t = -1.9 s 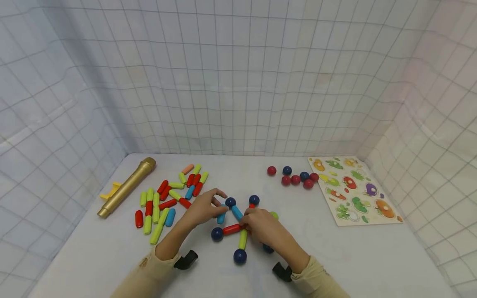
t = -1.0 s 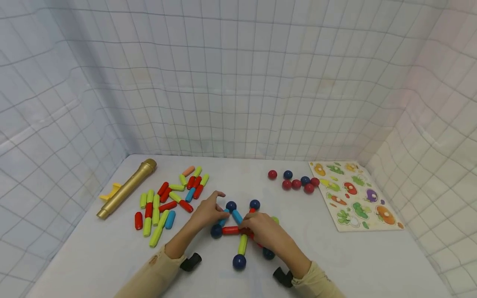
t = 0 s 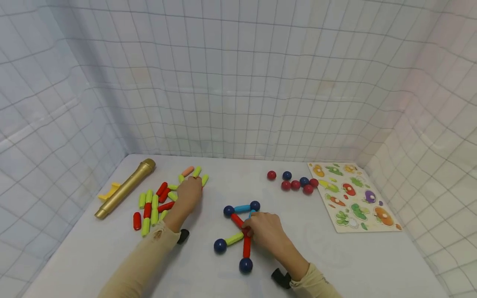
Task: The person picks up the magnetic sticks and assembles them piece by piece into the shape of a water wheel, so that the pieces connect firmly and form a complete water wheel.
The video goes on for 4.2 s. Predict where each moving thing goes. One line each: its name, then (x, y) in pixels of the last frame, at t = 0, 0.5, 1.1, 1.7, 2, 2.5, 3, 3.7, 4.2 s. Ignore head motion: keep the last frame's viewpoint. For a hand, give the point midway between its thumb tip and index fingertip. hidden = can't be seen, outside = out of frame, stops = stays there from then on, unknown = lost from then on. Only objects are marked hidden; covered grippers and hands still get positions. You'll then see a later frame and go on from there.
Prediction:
red magnetic stick: hidden hidden hidden (221, 218) (222, 216) (226, 214) (232, 206) stops
red magnetic stick: (185, 206) (185, 206) (185, 206) (185, 206) (185, 206) (185, 206) (185, 206) (190, 201) (215, 213)
left hand: (191, 187) (194, 189) (199, 192) (216, 214) (218, 217) (223, 215) (182, 203) (185, 200) (210, 209)

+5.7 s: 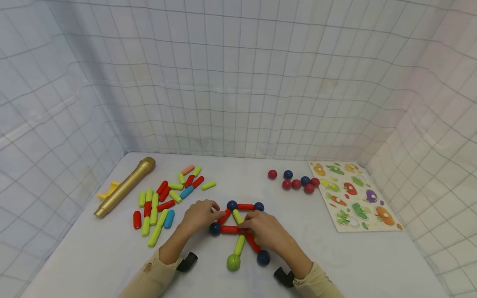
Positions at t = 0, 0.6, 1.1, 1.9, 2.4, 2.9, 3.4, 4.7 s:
red magnetic stick: (224, 216) (241, 208) (241, 208) (241, 208) (241, 208) (241, 208) (241, 208) hidden
blue magnetic stick: (169, 219) (189, 218) (210, 217) (223, 228) (222, 230) (220, 227) (246, 210) (246, 210)
blue magnetic stick: (186, 192) (186, 192) (186, 192) (186, 192) (186, 192) (186, 192) hidden (206, 201)
left hand: (211, 213) (167, 214) (203, 213) (218, 225) (218, 226) (217, 221) (191, 198) (203, 202)

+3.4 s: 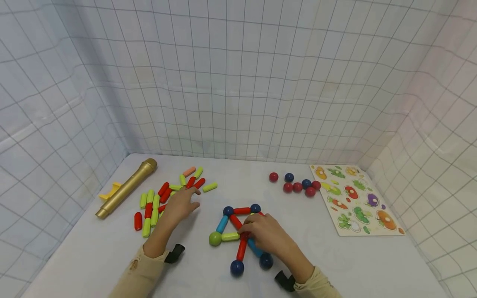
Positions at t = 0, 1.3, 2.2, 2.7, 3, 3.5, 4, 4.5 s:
blue magnetic stick: hidden (207, 202) (223, 224) (222, 222) (221, 226) (241, 210) stops
lime green magnetic stick: (178, 201) (178, 201) (178, 201) (178, 201) (178, 201) (183, 204) (194, 201) (221, 222)
left hand: (192, 200) (205, 203) (220, 219) (218, 217) (213, 213) (174, 201) (189, 201) (216, 216)

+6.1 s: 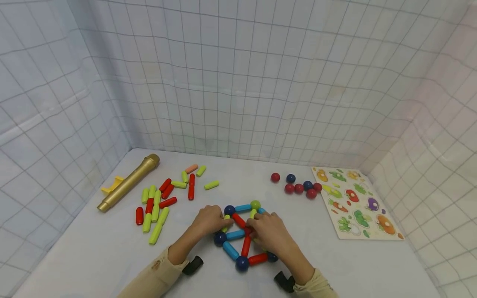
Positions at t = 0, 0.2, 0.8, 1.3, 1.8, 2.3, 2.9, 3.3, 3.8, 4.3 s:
magnetic stick and ball wheel: (249, 233) (248, 233) (235, 233) stops
lime green magnetic stick: (226, 223) (224, 226) (212, 242) stops
pink magnetic stick: (192, 168) (192, 168) (192, 168) (192, 168) hidden hidden (222, 195) (239, 220) stops
left hand: (219, 226) (218, 218) (209, 227) (211, 227) (188, 175) (185, 167) (216, 197) (233, 224) stops
right hand: (241, 232) (240, 232) (251, 237) (253, 236) (254, 235) (255, 235) (254, 236) (254, 236) (255, 236) (261, 208)

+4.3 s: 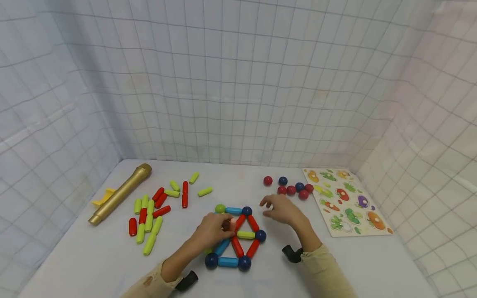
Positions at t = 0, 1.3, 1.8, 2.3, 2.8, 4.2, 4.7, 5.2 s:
red magnetic ball: (282, 190) (235, 214) stops
red magnetic stick: (162, 211) (162, 211) (162, 211) (162, 211) (162, 211) hidden (168, 208) (200, 212)
left hand: (227, 230) (227, 230) (211, 212) (180, 196) (178, 194) (177, 200) (158, 212) (195, 216)
right hand: (255, 210) (225, 214) (224, 218) stops

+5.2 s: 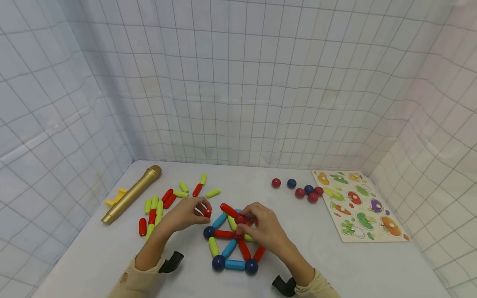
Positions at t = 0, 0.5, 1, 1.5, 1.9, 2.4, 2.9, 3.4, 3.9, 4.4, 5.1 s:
red magnetic stick: (206, 213) (210, 218) (209, 221) (209, 225) (208, 224) (207, 225) (208, 225) (206, 227) (208, 227) (224, 206) (237, 200)
red magnetic ball: (313, 198) (313, 198) (313, 198) (310, 195) (308, 193) (222, 196) (201, 208) (195, 221) (206, 209) stops
left hand: (202, 217) (205, 225) (205, 228) (205, 231) (203, 231) (204, 231) (204, 231) (206, 228) (202, 234) (215, 209) (212, 191)
right hand: (231, 222) (232, 221) (236, 213) (299, 195) (298, 195) (225, 197) (205, 207) (199, 219) (234, 222) (234, 222) (237, 219)

